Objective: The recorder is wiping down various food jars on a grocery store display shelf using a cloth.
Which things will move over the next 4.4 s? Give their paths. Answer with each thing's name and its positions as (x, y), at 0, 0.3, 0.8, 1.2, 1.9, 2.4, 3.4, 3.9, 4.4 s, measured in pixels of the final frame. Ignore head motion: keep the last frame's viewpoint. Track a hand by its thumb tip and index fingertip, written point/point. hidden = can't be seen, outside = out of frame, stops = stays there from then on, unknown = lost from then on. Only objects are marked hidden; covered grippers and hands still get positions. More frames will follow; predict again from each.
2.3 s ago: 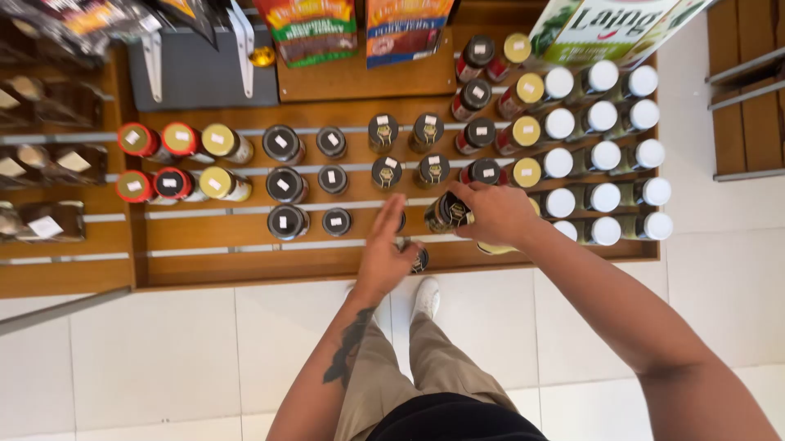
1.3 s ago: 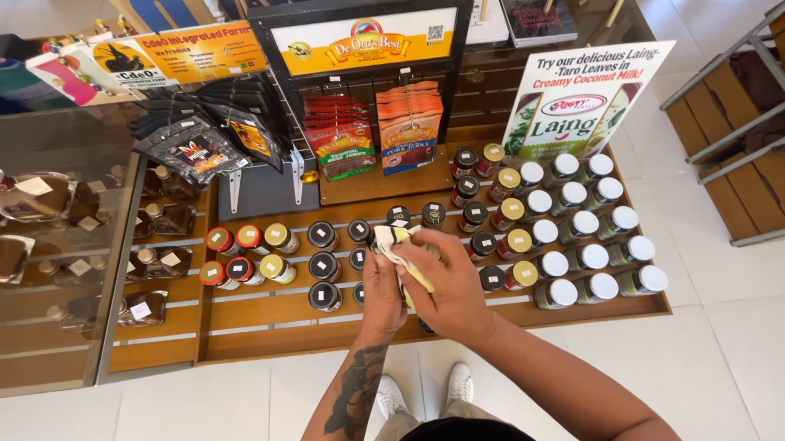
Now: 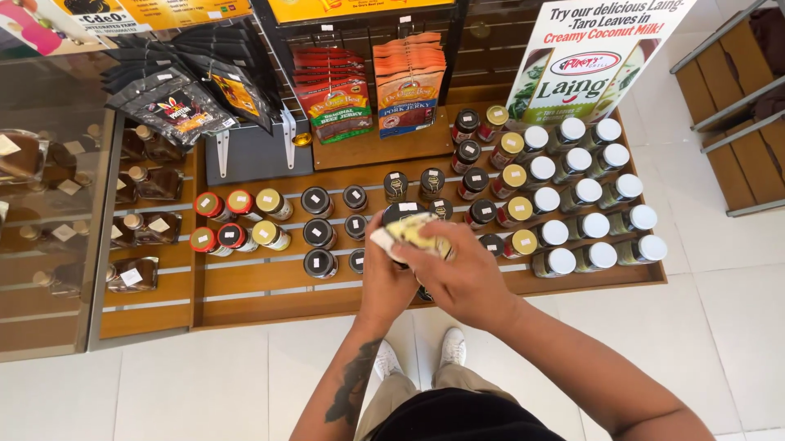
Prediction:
yellow cloth: (417, 233) (458, 277) (455, 283) (499, 258) (508, 256) (484, 264) (476, 273) (472, 277) (433, 278)
black-lidded jar with gold hexagon label: (400, 227) (397, 236) (397, 229) (427, 235) (452, 224) (456, 238) (450, 247) stops
left hand: (430, 255)/(387, 212) (432, 257)/(387, 214) (434, 249)/(397, 209) (453, 255)/(420, 208) (438, 251)/(408, 197) (417, 260)/(406, 236) (412, 262)/(404, 239) (429, 274)/(424, 253) (433, 297)/(424, 267)
right hand: (419, 265)/(399, 251) (444, 253)/(437, 239) (457, 239)/(443, 232) (458, 235)/(444, 199) (457, 244)/(454, 197) (460, 254)/(459, 221) (452, 262)/(451, 229) (466, 261)/(465, 232) (435, 288)/(432, 277)

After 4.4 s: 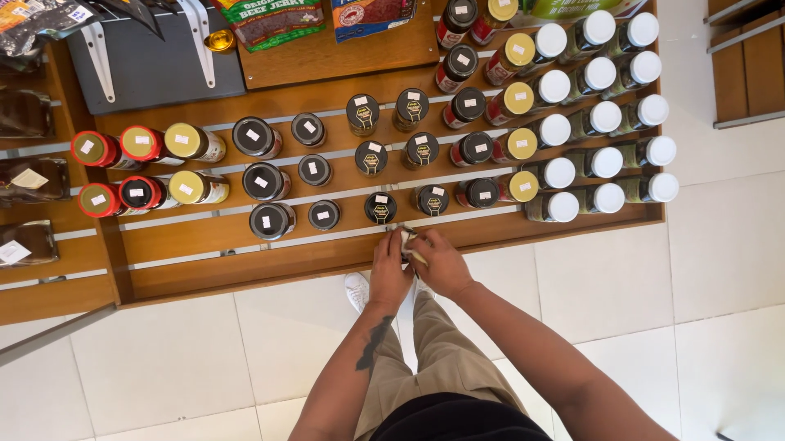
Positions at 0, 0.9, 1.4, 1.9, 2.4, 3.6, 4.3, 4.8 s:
yellow cloth: (411, 249) (442, 273) (451, 269) (450, 266) (450, 265) (426, 253) (363, 230) (377, 172)
black-lidded jar with gold hexagon label: (409, 248) (410, 242) (398, 238) (408, 249) (411, 251) (402, 248) (415, 264) (415, 264)
left hand: (409, 263)/(399, 229) (411, 256)/(391, 226) (409, 251)/(390, 220) (416, 260)/(401, 225) (421, 267)/(406, 227) (404, 264)/(388, 235) (362, 249)/(351, 224) (368, 221)/(355, 192)
right hand: (414, 261)/(409, 248) (446, 232)/(430, 235) (444, 234)/(437, 237) (449, 235)/(443, 237) (448, 233)/(444, 237) (426, 241)/(427, 219) (365, 233)/(356, 216) (385, 181)/(371, 162)

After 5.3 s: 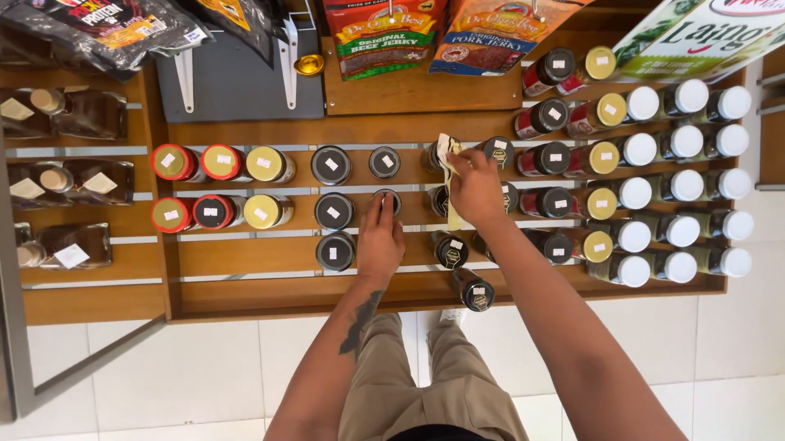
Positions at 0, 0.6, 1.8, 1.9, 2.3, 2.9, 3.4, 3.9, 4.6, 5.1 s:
yellow cloth: (450, 178) (520, 200) (472, 211) (471, 212) (445, 220) (444, 248) (448, 262) (436, 260) (428, 282) (438, 236)
small black-lidded jar with red and white label: (384, 162) (384, 162) (388, 164) (387, 166) (412, 195) (402, 218) (381, 218) (383, 229) (365, 200) (395, 207)
left hand: (397, 223)/(389, 195) (445, 220)/(441, 187) (401, 179)/(372, 142) (401, 179)/(376, 146) (429, 211)/(406, 166) (425, 238)/(384, 183) (409, 240)/(374, 184) (412, 254)/(382, 189) (388, 212)/(340, 170) (391, 208)/(369, 184)
right hand: (459, 179)/(448, 157) (529, 199)/(533, 180) (489, 190)/(467, 182) (485, 192)/(465, 181) (439, 198)/(435, 177) (456, 186)/(432, 187) (443, 247)/(430, 203) (421, 229)/(417, 195) (439, 222)/(411, 219) (448, 191)/(433, 176)

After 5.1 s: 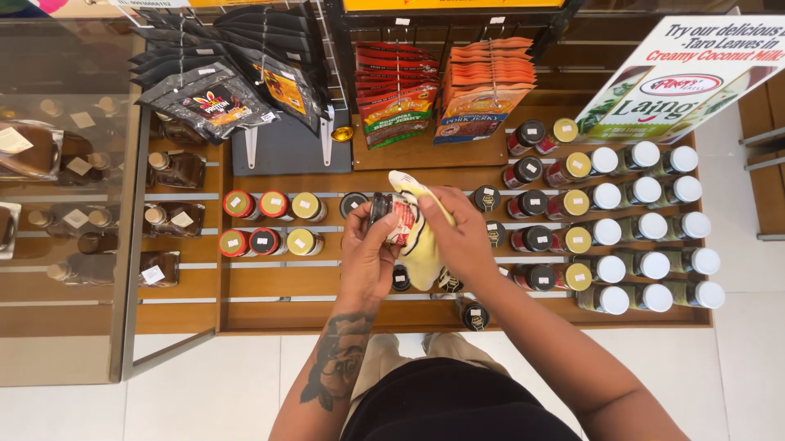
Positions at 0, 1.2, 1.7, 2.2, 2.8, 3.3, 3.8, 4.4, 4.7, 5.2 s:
yellow cloth: (421, 235) (412, 234) (425, 242) (432, 300) (439, 293) (438, 292) (439, 291) (455, 280) (451, 276) (435, 261)
small black-lidded jar with red and white label: (391, 217) (362, 211) (382, 208) (400, 199) (400, 205) (403, 201) (404, 204) (395, 199) stops
left hand: (389, 218)/(375, 205) (382, 223)/(351, 195) (403, 223)/(374, 187) (406, 210)/(397, 182) (400, 218)/(402, 191) (413, 211)/(402, 190) (407, 219)/(402, 188) (410, 256)/(399, 226) (410, 251)/(397, 223) (414, 263)/(403, 230)
right hand: (425, 204)/(416, 196) (410, 218)/(400, 198) (419, 203)/(407, 194) (426, 266)/(418, 266) (435, 261)/(427, 260) (434, 260)/(426, 259) (436, 260)/(428, 260) (456, 250)/(449, 247) (454, 245)/(446, 242) (425, 227)/(422, 231)

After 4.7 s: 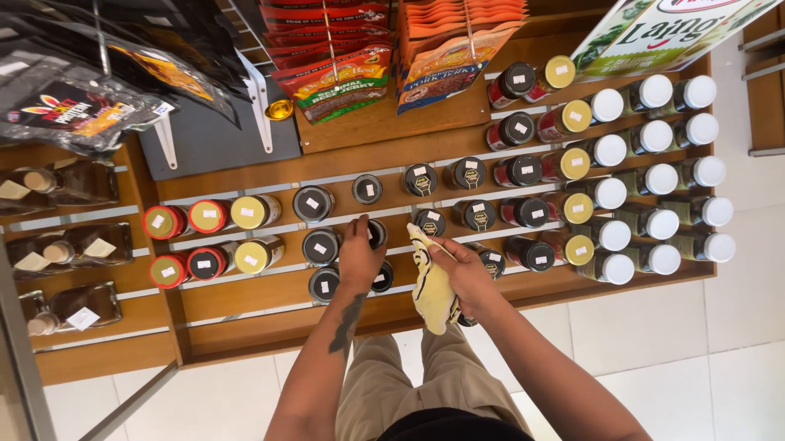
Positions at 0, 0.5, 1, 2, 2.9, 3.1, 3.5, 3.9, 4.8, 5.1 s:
yellow cloth: (433, 284) (411, 274) (412, 279) (401, 302) (393, 294) (392, 296) (398, 292) (415, 262) (409, 274) (415, 278)
small black-lidded jar with red and white label: (373, 234) (369, 270) (358, 293) (332, 325) (315, 300) (304, 279) (318, 284) (344, 255) (365, 233) (367, 231)
left hand: (383, 246)/(364, 214) (384, 292)/(367, 246) (375, 318)/(344, 257) (360, 342)/(320, 279) (347, 301)/(289, 256) (316, 286)/(287, 243) (345, 289)/(298, 246) (362, 266)/(330, 225) (371, 251)/(365, 215) (372, 248)/(367, 214)
right hand: (433, 247)/(423, 241) (394, 237)/(392, 237) (411, 228)/(388, 228) (387, 247)/(358, 253) (380, 245)/(363, 248) (386, 248)/(360, 253) (385, 249)/(370, 253) (416, 226)/(400, 234) (404, 238)/(394, 243) (411, 242)/(398, 247)

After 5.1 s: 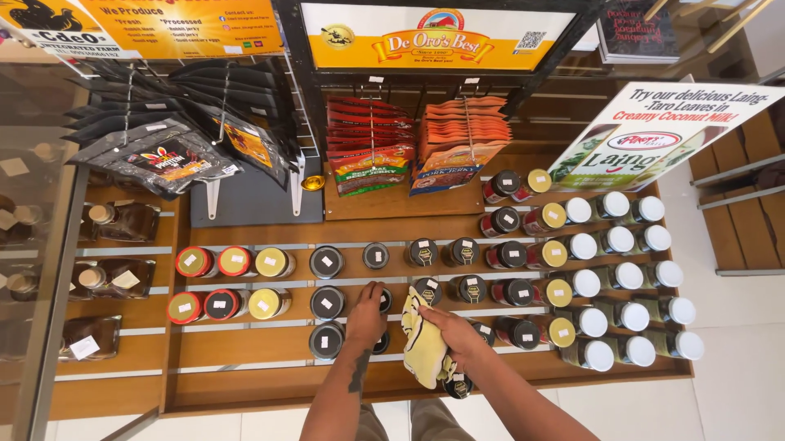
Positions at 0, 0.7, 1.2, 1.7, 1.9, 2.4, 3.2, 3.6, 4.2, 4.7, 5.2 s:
yellow cloth: (424, 341) (430, 333) (428, 330) (433, 327) (437, 328) (445, 322) (421, 345) (437, 339) (453, 326) stops
small black-lidded jar with red and white label: (381, 342) (378, 341) (380, 340) (380, 337) (378, 340) (381, 337) (383, 303) (383, 313) (391, 340) stops
left hand: (383, 317)/(382, 285) (380, 340)/(364, 312) (391, 357)/(374, 322) (391, 360)/(376, 321) (390, 362)/(374, 322) (390, 351)/(372, 320) (389, 320)/(368, 288) (393, 328)/(370, 296) (397, 355)/(388, 323) stops
right hand: (423, 308)/(411, 312) (431, 300)/(422, 301) (431, 295)/(422, 296) (435, 293)/(426, 298) (440, 295)/(432, 299) (451, 288)/(440, 287) (421, 301)/(407, 308) (431, 301)/(421, 303) (460, 295)/(449, 295) stops

